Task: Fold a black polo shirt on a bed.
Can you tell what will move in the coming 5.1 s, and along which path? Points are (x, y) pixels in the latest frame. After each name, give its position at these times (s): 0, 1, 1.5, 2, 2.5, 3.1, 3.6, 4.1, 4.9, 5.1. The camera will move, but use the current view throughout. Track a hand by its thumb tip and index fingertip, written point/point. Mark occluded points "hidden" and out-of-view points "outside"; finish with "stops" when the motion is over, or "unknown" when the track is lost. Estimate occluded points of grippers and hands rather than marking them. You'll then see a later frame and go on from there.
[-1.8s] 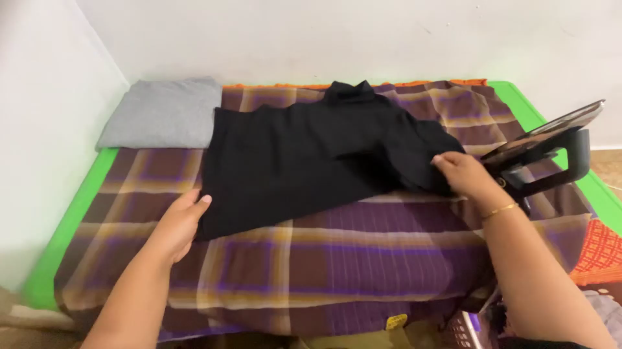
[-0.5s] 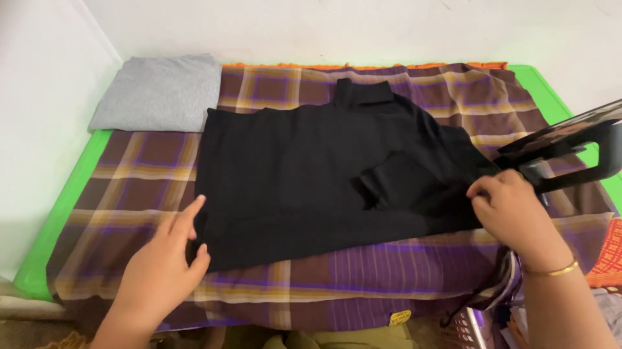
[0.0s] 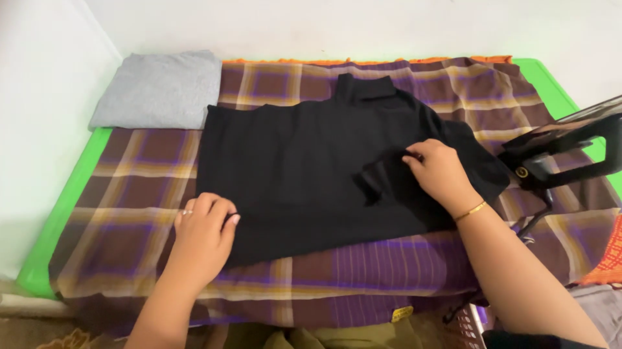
black polo shirt: (335, 173) (336, 172) (347, 159) (343, 158) (339, 157) stops
left hand: (236, 219)/(232, 213) (240, 221)/(237, 201) (349, 215)/(357, 173) (366, 164)/(355, 154) (374, 157)/(369, 150) (370, 162)/(369, 160) (370, 180)/(349, 184) (377, 164)/(371, 167) (381, 177)/(376, 174) (377, 180)/(371, 176)
right hand: (404, 160)/(409, 150) (418, 205)/(420, 174) (454, 137)/(441, 121) (435, 162)/(439, 150) (423, 147)/(424, 148) (426, 155)/(425, 138) (437, 178)/(428, 170) (434, 173)/(426, 162) (436, 160)/(430, 150) (437, 156)/(437, 147)

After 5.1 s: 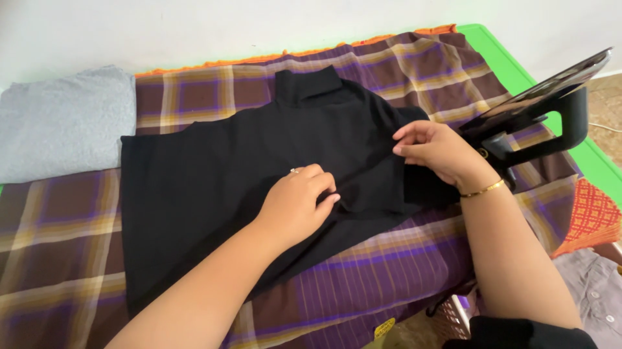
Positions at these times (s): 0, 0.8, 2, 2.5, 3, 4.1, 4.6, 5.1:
black polo shirt: (289, 172) (289, 172) (289, 190) (292, 191) (294, 189) (291, 176) stops
left hand: (335, 197)/(328, 194) (325, 187)/(323, 174) (249, 247)/(237, 254) (191, 259)/(160, 274) (166, 249)/(144, 271) (126, 121)/(119, 109) (125, 126)/(117, 114) (122, 130)/(116, 118)
right hand: (398, 153)/(396, 142) (390, 153)/(388, 149) (448, 192)/(456, 187) (448, 184)/(456, 184) (451, 185)/(455, 181) (250, 153)/(235, 140) (254, 110)/(238, 142) (251, 86)/(243, 74)

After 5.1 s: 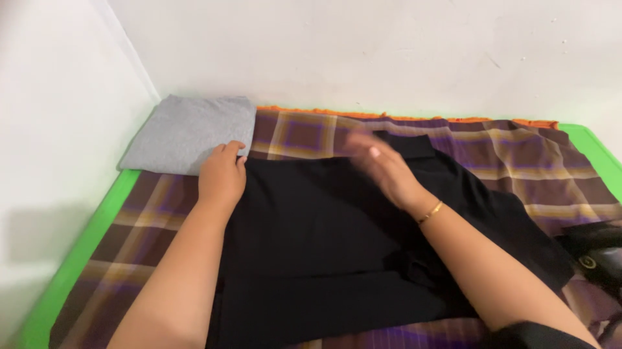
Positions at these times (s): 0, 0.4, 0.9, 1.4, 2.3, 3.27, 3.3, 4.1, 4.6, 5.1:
black polo shirt: (371, 237) (369, 234) (369, 235) (368, 234) (368, 243) (375, 257) (377, 257) (377, 254) (381, 256) (383, 253)
left hand: (242, 156)/(240, 145) (240, 156)/(239, 145) (242, 156)/(241, 145) (242, 155)/(242, 143) (235, 196)/(230, 191) (243, 209)/(224, 212) (244, 210)/(224, 213) (245, 207)/(237, 206) (246, 218)/(247, 212) (257, 231)/(251, 227)
right hand: (370, 147)/(360, 133) (370, 156)/(330, 171) (395, 134)/(379, 144) (439, 137)/(444, 125) (484, 150)/(479, 149) (450, 185)/(460, 179) (450, 185)/(460, 179) (463, 193)/(475, 168) (486, 192)/(478, 180) (480, 219)/(479, 207)

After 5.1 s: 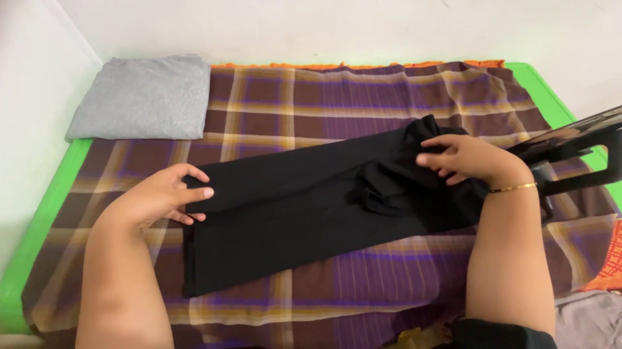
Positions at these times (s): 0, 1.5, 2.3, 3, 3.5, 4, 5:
left hand: (212, 188)/(206, 186) (193, 175)/(181, 172) (187, 173)/(188, 167) (184, 167)/(184, 167) (195, 170)/(185, 164) (305, 184)/(303, 165) (380, 190)/(370, 189)
right hand: (423, 156)/(425, 147) (425, 122)/(437, 120) (427, 135)/(428, 124) (436, 119)/(438, 112) (480, 108)/(470, 101) (412, 202)/(420, 189) (427, 198)/(434, 188)

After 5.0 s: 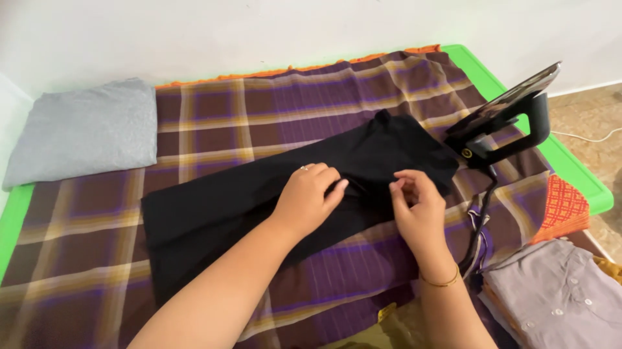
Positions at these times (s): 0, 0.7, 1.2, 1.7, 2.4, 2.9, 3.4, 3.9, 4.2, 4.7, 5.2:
left hand: (345, 185)/(336, 186) (334, 171)/(313, 149) (321, 167)/(313, 138) (329, 173)/(327, 155) (284, 148)/(278, 152) (256, 171)/(244, 168) (234, 166)/(228, 172) (236, 166)/(230, 174) (243, 162)/(234, 172) stops
right hand: (392, 185)/(397, 174) (383, 149)/(383, 139) (390, 151)/(386, 152) (387, 130)/(392, 131) (395, 119)/(404, 117) (384, 116)/(397, 118) (396, 108)/(400, 111) (389, 112)/(399, 115) (385, 119)/(396, 119) (394, 116)/(399, 109) (392, 118)/(397, 108)

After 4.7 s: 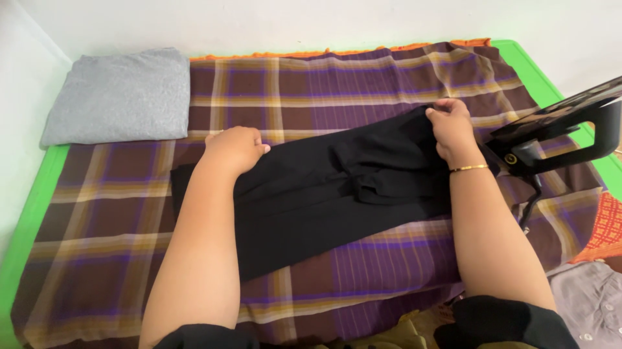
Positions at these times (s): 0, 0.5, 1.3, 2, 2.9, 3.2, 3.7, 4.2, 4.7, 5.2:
black polo shirt: (330, 188) (331, 188) (336, 185) (336, 186) (335, 189) (336, 189) (376, 173) (382, 173) stops
left hand: (266, 148)/(256, 153) (266, 146)/(257, 153) (257, 146)/(236, 151) (209, 162)/(186, 170) (190, 160)/(196, 150) (187, 151)/(194, 142) (346, 76)/(345, 64) (316, 138)/(306, 134) (314, 130)/(304, 133) (318, 127)/(303, 131)
right hand: (427, 110)/(434, 103) (426, 112)/(432, 101) (413, 113)/(414, 98) (355, 166)/(347, 158) (227, 290)/(222, 250) (233, 264)/(228, 247) (375, 205)/(380, 209) (379, 206)/(376, 196) (382, 205)/(393, 177) (392, 197)/(391, 181)

